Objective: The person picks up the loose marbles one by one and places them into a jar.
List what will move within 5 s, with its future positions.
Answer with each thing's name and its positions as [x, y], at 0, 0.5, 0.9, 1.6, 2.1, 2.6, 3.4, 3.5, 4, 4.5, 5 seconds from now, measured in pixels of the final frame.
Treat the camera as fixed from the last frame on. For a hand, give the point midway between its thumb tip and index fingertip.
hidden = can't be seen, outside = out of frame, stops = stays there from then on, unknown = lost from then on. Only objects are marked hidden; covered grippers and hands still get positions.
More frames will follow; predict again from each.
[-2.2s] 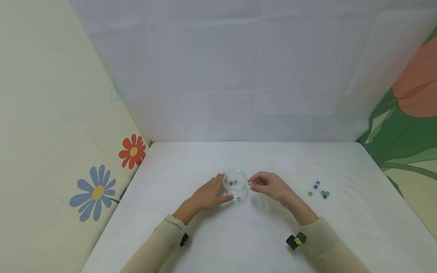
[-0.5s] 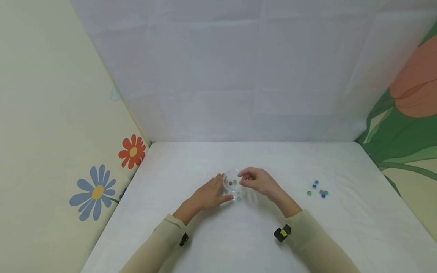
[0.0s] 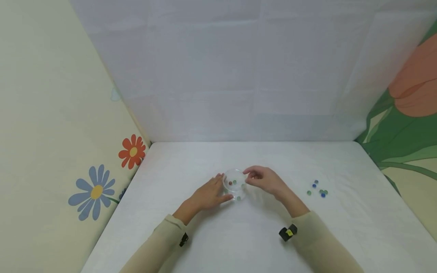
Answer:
right hand: [238, 177] [252, 176] [261, 177] [275, 177] [287, 181] [299, 184] [311, 188] [313, 189] [316, 191] stops

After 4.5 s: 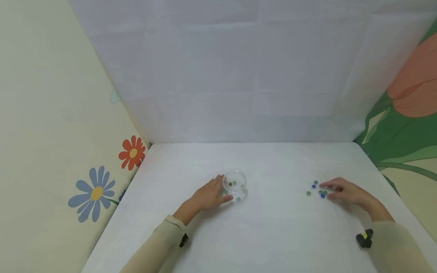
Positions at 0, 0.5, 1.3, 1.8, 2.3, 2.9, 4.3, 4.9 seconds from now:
green glass marble: [326, 193] [326, 193] [326, 191] [324, 187] [319, 187] [306, 189] [277, 187] [267, 185]
right hand: [316, 191] [317, 192] [317, 191] [314, 187] [308, 187] [296, 189] [268, 187] [259, 186]

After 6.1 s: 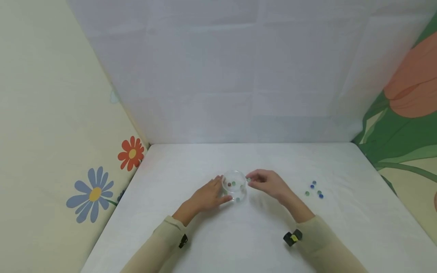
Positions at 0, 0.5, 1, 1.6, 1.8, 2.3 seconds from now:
green glass marble: [249, 180] [242, 177] [239, 179] [237, 180] [238, 181] [240, 184]
right hand: [240, 181] [233, 179] [231, 180] [230, 181] [230, 180] [234, 178]

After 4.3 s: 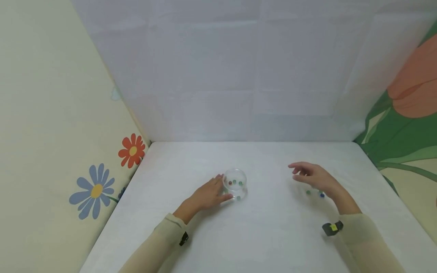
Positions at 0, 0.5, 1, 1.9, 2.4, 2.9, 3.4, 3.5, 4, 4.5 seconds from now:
right hand: [283, 171] [292, 173] [297, 177] [306, 181] [306, 183] [308, 183] [309, 183] [309, 182] [308, 180] [308, 177]

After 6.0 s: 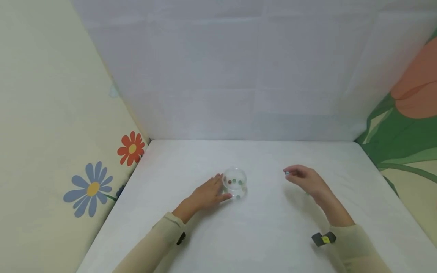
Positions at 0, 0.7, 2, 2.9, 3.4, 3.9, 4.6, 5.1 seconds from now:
blue glass marble: [287, 173] [269, 173] [245, 175] [239, 175] [237, 181] stops
right hand: [278, 173] [260, 174] [236, 176] [231, 176] [232, 175] [244, 172] [262, 172] [278, 174]

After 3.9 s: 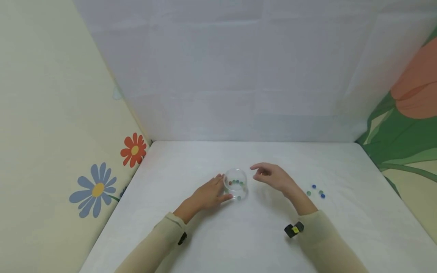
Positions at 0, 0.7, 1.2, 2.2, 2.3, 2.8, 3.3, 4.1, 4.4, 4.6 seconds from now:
right hand: [245, 172] [263, 173] [278, 175] [295, 176] [297, 176] [303, 177] [306, 182] stops

